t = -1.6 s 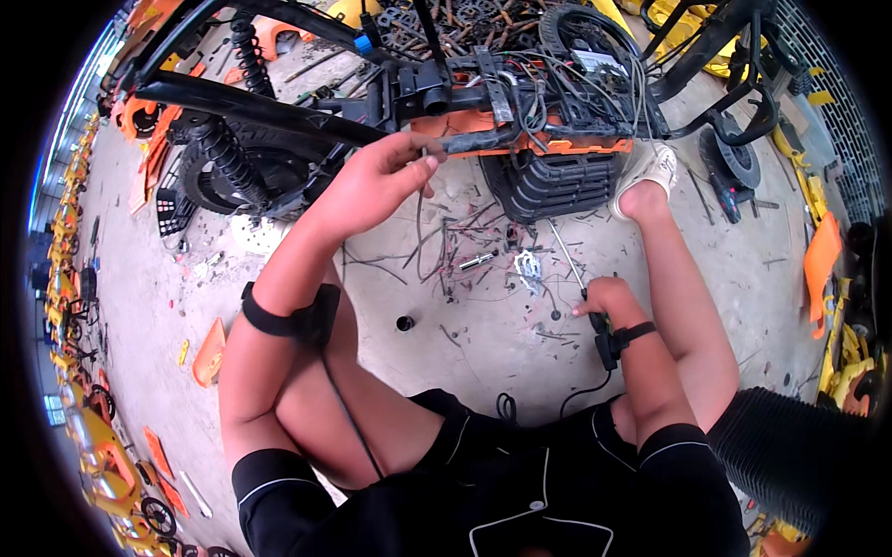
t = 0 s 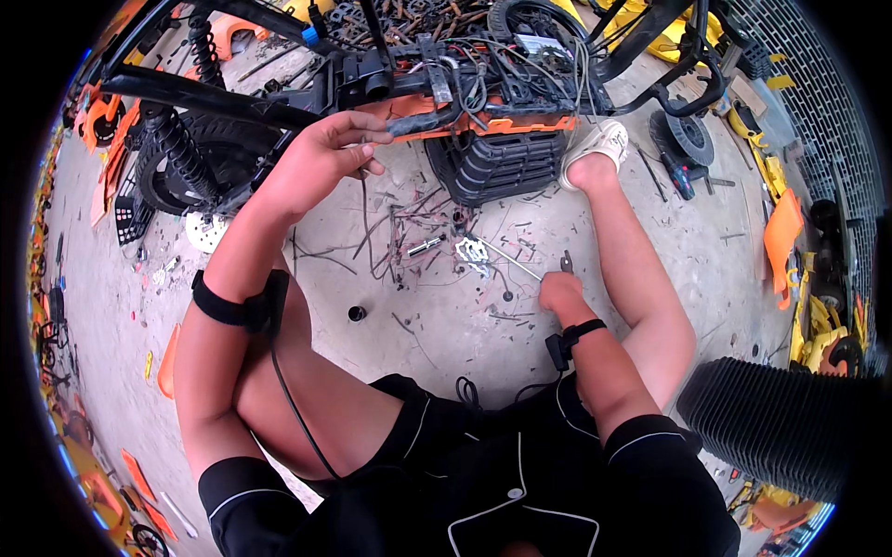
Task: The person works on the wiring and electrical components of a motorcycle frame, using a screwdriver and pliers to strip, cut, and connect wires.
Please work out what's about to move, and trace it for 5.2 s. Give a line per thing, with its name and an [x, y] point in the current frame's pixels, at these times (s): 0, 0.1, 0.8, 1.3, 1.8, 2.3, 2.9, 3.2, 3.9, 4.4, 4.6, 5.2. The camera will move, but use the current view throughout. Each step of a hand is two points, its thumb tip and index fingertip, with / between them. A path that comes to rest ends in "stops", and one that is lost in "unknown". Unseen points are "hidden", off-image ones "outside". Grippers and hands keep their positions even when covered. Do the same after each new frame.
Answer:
long screwdriver with black handle: [532, 274] [542, 270] [509, 237] [533, 242] [503, 259] [509, 222] [500, 233] [496, 268] [501, 245] [537, 252] [558, 251] [513, 259]
long grey cable: [365, 209] [372, 205] [354, 203] [355, 207] [347, 211] [346, 209] [341, 208] [335, 209] [330, 212] stops
long silver socket: [425, 246] [425, 246] [425, 246] [421, 255] [443, 317] [443, 344] [443, 375] stops
small white and blue packet: [474, 253] [474, 253] [474, 253] [504, 308] stops
short dark metal socket: [461, 220] [461, 220] [461, 220] [461, 220] [461, 220] [461, 220] [461, 220] [461, 220] [425, 217] [404, 277] stops
left hand: [375, 144]/[389, 125] [375, 145]/[389, 126] [357, 138]/[369, 120] [358, 144]/[372, 127] [352, 146]/[366, 128] [354, 144]/[368, 126] [350, 145]/[364, 127] [342, 144]/[355, 126] [337, 149]/[350, 131] [340, 149]/[353, 132] [337, 150]/[349, 131] [333, 152]/[347, 133]
right hand: [556, 292]/[555, 288] [560, 283]/[560, 280] [528, 241]/[529, 238] [541, 242]/[539, 243] [520, 242]/[519, 243] [527, 240]/[527, 236] [514, 249]/[513, 244] [500, 287]/[499, 287] [512, 256]/[511, 253] [553, 263]/[551, 260] [564, 260]/[564, 259] [529, 275]/[527, 268]

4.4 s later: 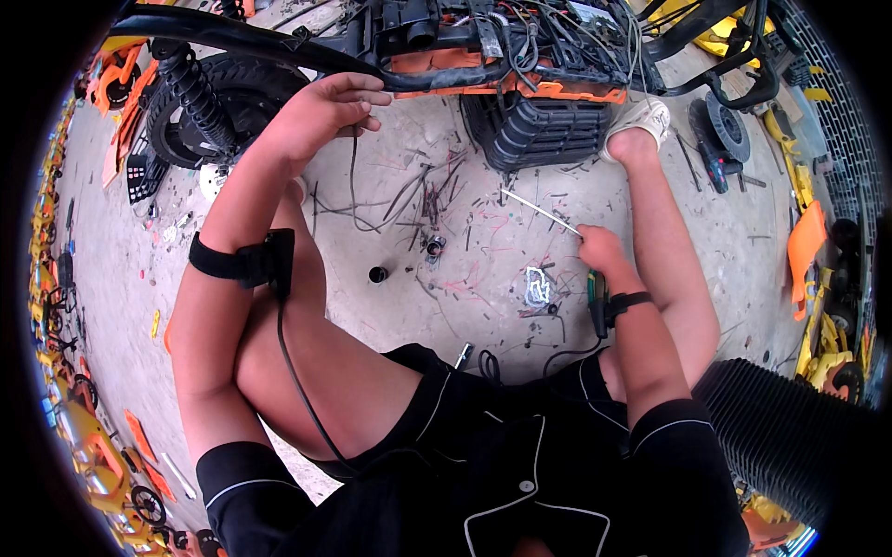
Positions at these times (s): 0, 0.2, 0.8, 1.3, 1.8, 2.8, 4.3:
long screwdriver with black handle: [569, 228] [589, 229] [544, 234] [544, 214] [518, 219] [512, 241] [553, 207]
long grey cable: [351, 173] [349, 172] [346, 174] [345, 176] [344, 178] [322, 182] [323, 178]
bunch of cut wire scraps: [438, 195] [438, 195] [438, 195] [438, 195] [434, 205] [428, 249] [440, 249]
right hand: [584, 241]/[582, 238] [595, 240]/[595, 238] [559, 252]/[557, 245] [547, 229]/[550, 212] [541, 235]/[530, 222] [541, 242]/[531, 238] [570, 223]/[563, 213]

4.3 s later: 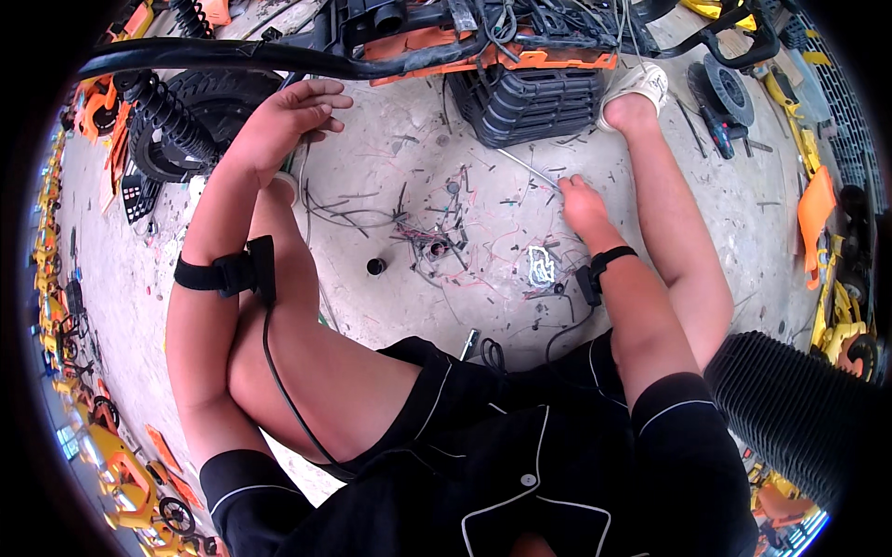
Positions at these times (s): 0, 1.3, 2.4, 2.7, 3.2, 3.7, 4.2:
long screwdriver with black handle: [552, 182] [539, 184] [545, 207] [545, 201] [535, 208] [532, 193] [519, 197]
left hand: [326, 105]/[342, 89] [311, 104]/[326, 85] [309, 103]/[324, 86] stops
right hand: [572, 198]/[563, 188] [561, 197]/[552, 190] [576, 215]/[565, 209] [575, 212]/[561, 205] [565, 215]/[550, 208] [559, 207]/[544, 195] [546, 205]/[532, 198]

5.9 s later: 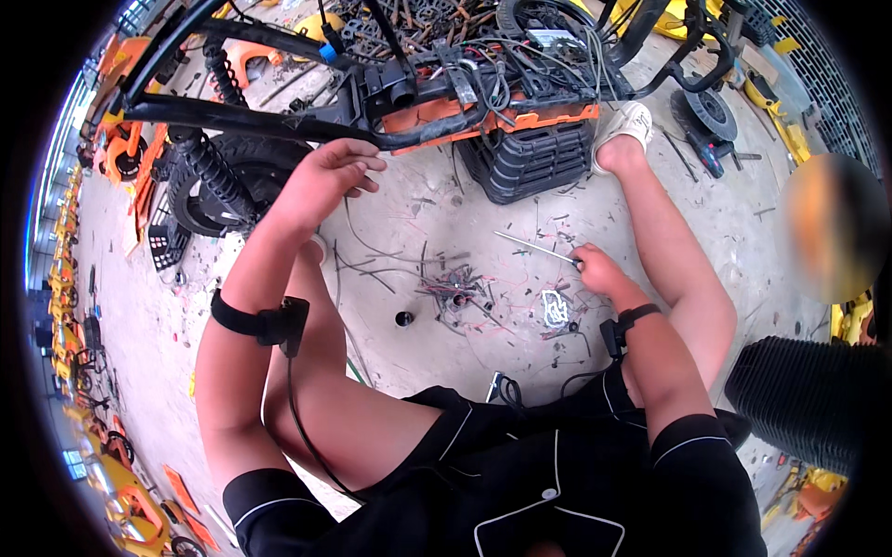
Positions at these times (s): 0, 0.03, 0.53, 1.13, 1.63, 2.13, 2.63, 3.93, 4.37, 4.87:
long screwdriver with black handle: [563, 258] [563, 256] [554, 261] [576, 258] [578, 260] [631, 264] [674, 180] [612, 172] [588, 217] [559, 265]
long grey cable: [351, 228] [354, 226] [419, 268] [405, 331] [447, 336] [607, 485] [608, 553] [605, 516] [598, 380] [540, 302]
left hand: [362, 164]/[378, 152] [367, 163]/[382, 151] [425, 196]/[428, 181] [368, 302]/[365, 283] [401, 299]/[393, 277] [524, 538]/[554, 529] outside [486, 502]/[541, 530] [490, 247]/[488, 209] [476, 214]/[466, 201]
right hand: [581, 265]/[573, 258] [582, 265]/[573, 258] [565, 278]/[566, 266] [572, 264]/[580, 275] [569, 262]/[574, 272] [615, 254]/[614, 267] [653, 180]/[645, 187] [591, 176]/[585, 181] [574, 227]/[569, 231] [549, 281]/[539, 287]

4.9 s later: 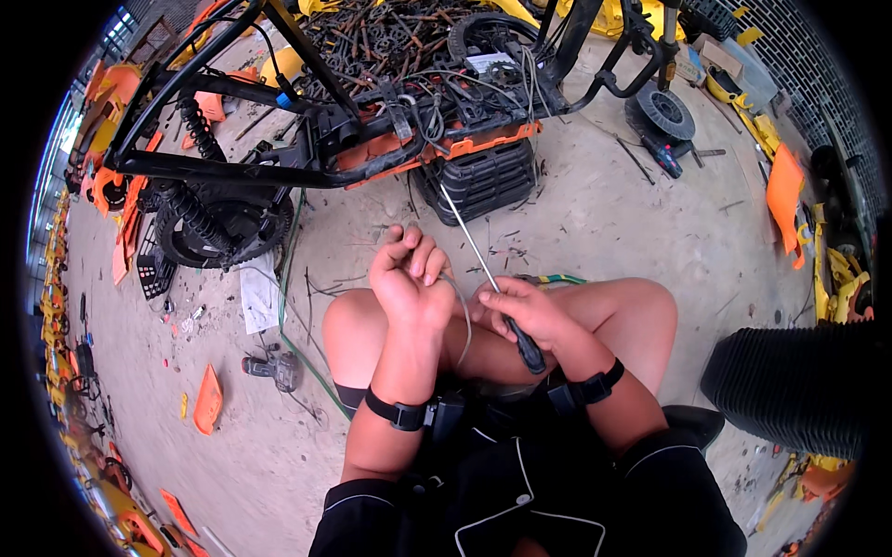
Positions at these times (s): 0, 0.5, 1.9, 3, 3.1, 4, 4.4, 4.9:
long screwdriver with black handle: [492, 280] [458, 288] [745, 150] [609, 192] [610, 192] [610, 202] [609, 199] [616, 207]
long grey cable: [466, 315] [448, 308] hidden [548, 249] [548, 248] [548, 254] [556, 250] [558, 250]
clear plastic bag: [261, 294] [261, 294] [261, 294] [261, 294] [261, 294] [254, 304] stops
left hand: [403, 242]/[395, 230] [402, 246]/[397, 234] [380, 230]/[381, 217] [291, 285]/[277, 279] [289, 286]/[273, 281] [280, 288]/[270, 288] [271, 284]/[268, 291] [248, 324]/[247, 327]
right hand: [482, 296]/[476, 302] [446, 317]/[441, 307] [752, 119]/[730, 101] [592, 195]/[588, 195] [593, 194]/[588, 194] [594, 201]/[590, 201] [596, 199]/[592, 200] [602, 201]/[597, 201]

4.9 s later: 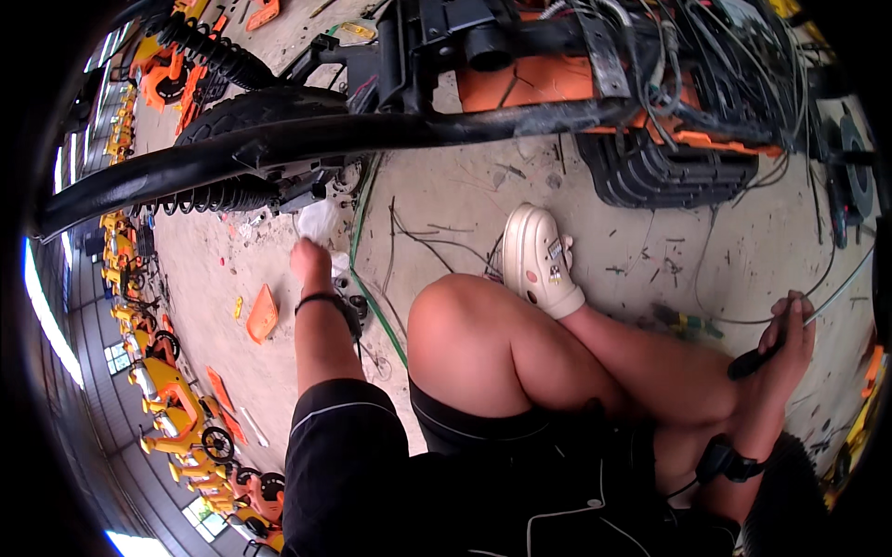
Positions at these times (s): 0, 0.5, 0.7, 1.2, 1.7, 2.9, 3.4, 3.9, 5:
long screwdriver with black handle: [806, 322] [804, 309] [806, 339] [810, 355] [818, 337] [811, 334] [815, 340] hidden hidden
long grey cable: [725, 319] [719, 319] [716, 334] [743, 354] hidden [730, 336] [747, 336] [840, 410] [823, 400]
clear plastic bag: [319, 226] [280, 298] [203, 313] hidden hidden [351, 362] [400, 296] [470, 286] [473, 300]
left hand: [313, 247]/[312, 247] [265, 310]/[264, 313] [187, 323]/[189, 322] [303, 415]/[300, 415] [323, 420]/[320, 418] [310, 336]/[313, 341] [381, 275]/[364, 267] [522, 297]/[513, 271] [532, 331]/[529, 301]
right hand: [798, 303]/[791, 291] [796, 294]/[788, 278] [801, 322]/[793, 304] [808, 337]/[803, 318] [818, 318]/[813, 298] [813, 318]/[808, 302] [816, 324]/[813, 311] unknown

